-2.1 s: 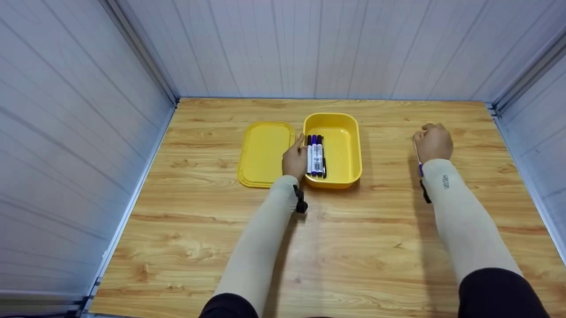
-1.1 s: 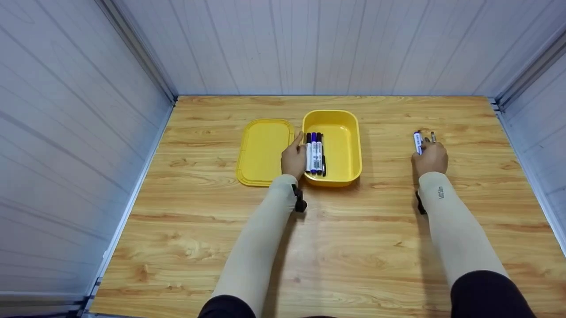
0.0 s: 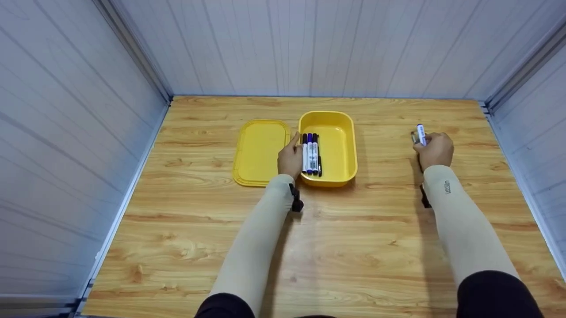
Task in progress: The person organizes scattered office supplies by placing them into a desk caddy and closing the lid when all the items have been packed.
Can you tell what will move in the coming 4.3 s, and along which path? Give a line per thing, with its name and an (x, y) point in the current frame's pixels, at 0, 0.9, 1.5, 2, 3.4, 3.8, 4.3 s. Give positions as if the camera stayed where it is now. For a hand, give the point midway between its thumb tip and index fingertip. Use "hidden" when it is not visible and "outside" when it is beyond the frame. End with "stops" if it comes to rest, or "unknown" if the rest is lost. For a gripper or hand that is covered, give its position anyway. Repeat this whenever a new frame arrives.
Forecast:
white marker with blue cap: (424, 142) (419, 137) (415, 137) (405, 137) (394, 135) (389, 135) (384, 134)
right hand: (417, 140) (412, 132) (406, 133) (398, 134) (387, 132) (382, 131) (378, 131)

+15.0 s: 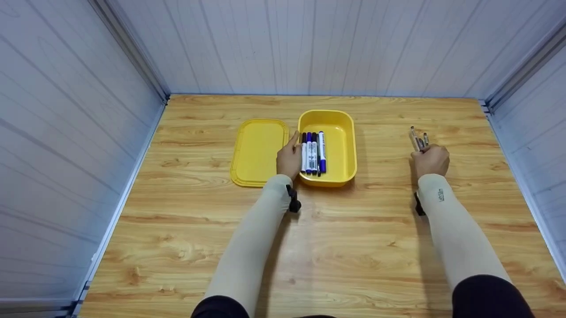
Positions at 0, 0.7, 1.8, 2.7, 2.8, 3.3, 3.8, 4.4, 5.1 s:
clear pen with black cap: (418, 148) (423, 143) (429, 141) (424, 142) (423, 142) (416, 139) (415, 139) (413, 139) (408, 139)
right hand: (415, 151) (420, 143) (427, 139) (421, 139) (420, 139) (414, 137) (413, 135) (412, 137) (407, 137)

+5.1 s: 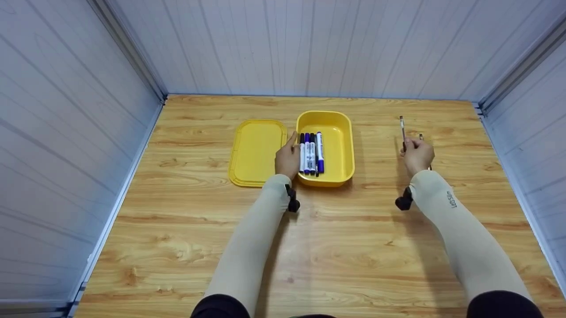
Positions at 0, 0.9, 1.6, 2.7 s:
clear pen with black cap: (404, 140) (387, 140) (380, 138) (356, 141)
right hand: (403, 137) (386, 137) (376, 134) (353, 137)

